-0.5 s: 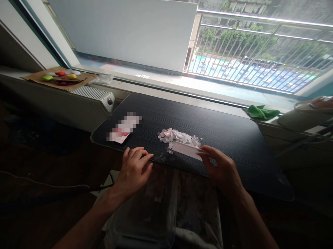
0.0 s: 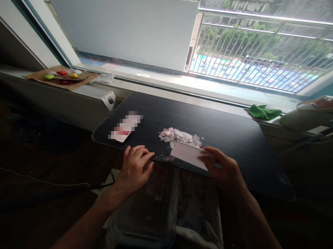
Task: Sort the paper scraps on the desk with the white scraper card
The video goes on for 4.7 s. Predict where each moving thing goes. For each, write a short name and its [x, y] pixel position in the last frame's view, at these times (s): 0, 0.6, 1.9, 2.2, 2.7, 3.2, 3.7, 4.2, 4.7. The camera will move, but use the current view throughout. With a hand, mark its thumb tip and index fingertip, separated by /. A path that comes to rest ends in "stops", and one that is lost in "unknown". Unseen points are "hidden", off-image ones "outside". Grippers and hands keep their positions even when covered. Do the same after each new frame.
white scraper card: [189, 155] [187, 158] [194, 152] [196, 156] [198, 156] [192, 156] [217, 166] [225, 159] [218, 163]
left hand: [150, 161]/[154, 155] [151, 163]/[156, 157] [148, 162]/[155, 156] [158, 158]/[166, 153] [158, 163]/[165, 159] [158, 164]/[165, 160] [155, 162]/[162, 157] [152, 163]/[157, 158] [151, 164]/[156, 158]
right hand: [203, 156]/[200, 149] [197, 156]/[194, 152] [204, 152]/[203, 145] [205, 154]/[203, 147] [208, 156]/[206, 149] [205, 156]/[203, 148] [226, 162]/[222, 156] [235, 158]/[232, 153] [226, 160]/[222, 158]

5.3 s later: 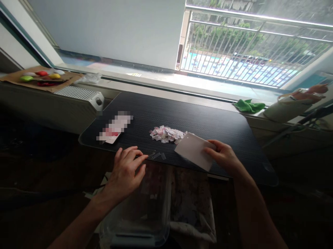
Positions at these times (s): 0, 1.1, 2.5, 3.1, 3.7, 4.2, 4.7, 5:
white scraper card: [195, 151] [190, 153] [182, 150] [186, 155] [187, 152] [182, 153] [194, 151] [200, 152]
left hand: [142, 164]/[148, 157] [137, 164]/[145, 158] [141, 164]/[149, 158] [152, 162]/[161, 157] [148, 161]/[155, 156] [144, 163]/[151, 156] stops
right hand: [204, 149]/[202, 145] [199, 156]/[197, 149] [193, 152]/[190, 144] [197, 154]/[195, 146] [197, 152]/[195, 145] [197, 154]/[193, 145] [203, 152]/[199, 144] [211, 153]/[206, 147]

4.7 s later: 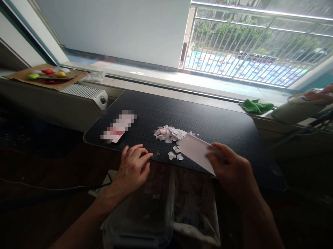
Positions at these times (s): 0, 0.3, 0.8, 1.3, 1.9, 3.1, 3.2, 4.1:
white scraper card: [198, 152] [205, 153] [203, 155] [205, 147] [197, 147] [185, 145] [180, 145] [196, 145]
left hand: [146, 162]/[153, 156] [145, 163]/[152, 156] [145, 162]/[150, 156] stops
right hand: [208, 154]/[204, 145] [216, 155]/[210, 148] [217, 157]/[212, 152] [217, 147]/[214, 142] [203, 143]/[199, 140] [197, 143]/[192, 139] [193, 143]/[188, 140] [204, 143]/[201, 140]

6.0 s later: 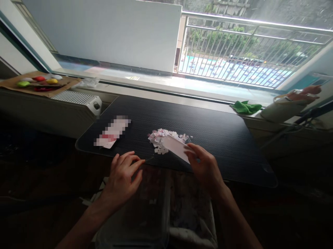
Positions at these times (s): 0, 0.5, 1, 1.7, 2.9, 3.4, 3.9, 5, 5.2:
white scraper card: [176, 148] [178, 154] [182, 159] [185, 158] [196, 158] [192, 159] [187, 155] [192, 158] [182, 156]
left hand: [139, 169]/[145, 162] [139, 169]/[146, 162] [148, 167]/[156, 160] [151, 169]/[158, 162] [149, 169]/[155, 162] [160, 170]/[165, 163] [157, 168]/[163, 159] [151, 166]/[156, 159] [149, 167]/[154, 159]
right hand: [189, 152]/[184, 145] [190, 158]/[185, 153] [194, 163]/[189, 156] [192, 161]/[188, 153] [205, 161]/[202, 153] [202, 161]/[200, 153] [199, 157]/[196, 150] [200, 160]/[199, 153] [192, 157]/[191, 150]

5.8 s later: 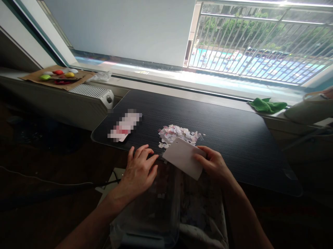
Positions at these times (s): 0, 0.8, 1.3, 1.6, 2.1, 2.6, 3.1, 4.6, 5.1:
white scraper card: [184, 158] [213, 161] [215, 167] [217, 150] [215, 157] [204, 154] [221, 158] [213, 152] [209, 154]
left hand: [153, 164]/[159, 157] [152, 164]/[159, 157] [153, 164]/[159, 157] [157, 165]/[162, 157] [156, 165]/[161, 157] [155, 166]/[160, 157] [179, 172]/[186, 163] [167, 175]/[176, 167] [169, 174]/[177, 166]
right hand: [194, 155]/[190, 151] [226, 160]/[221, 160] [231, 167]/[224, 167] [228, 150]/[225, 147] [226, 155]/[221, 154] [216, 152]/[211, 149] [231, 156]/[227, 155] [225, 151]/[219, 147] [221, 154]/[216, 149]

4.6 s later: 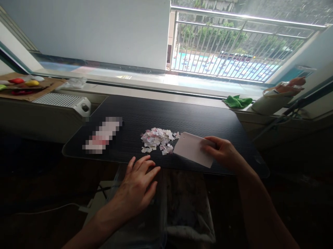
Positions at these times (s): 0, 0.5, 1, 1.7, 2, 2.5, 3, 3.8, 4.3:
white scraper card: [194, 149] [191, 153] [196, 155] [170, 177] [180, 170] [191, 158] [186, 157] [187, 156] [197, 159]
left hand: [151, 180]/[160, 170] [153, 178]/[162, 169] [154, 175]/[162, 166] [141, 181]/[149, 173] [137, 179]/[144, 170] [158, 168]/[164, 158] [153, 170]/[161, 162] [154, 170]/[161, 162] [153, 170]/[158, 162]
right hand: [203, 147]/[199, 144] [200, 150]/[196, 147] [205, 156]/[201, 152] [181, 173]/[176, 170] [192, 169]/[187, 163] [199, 160]/[197, 154] [195, 157]/[193, 150] [197, 156]/[194, 150] [207, 158]/[204, 152]

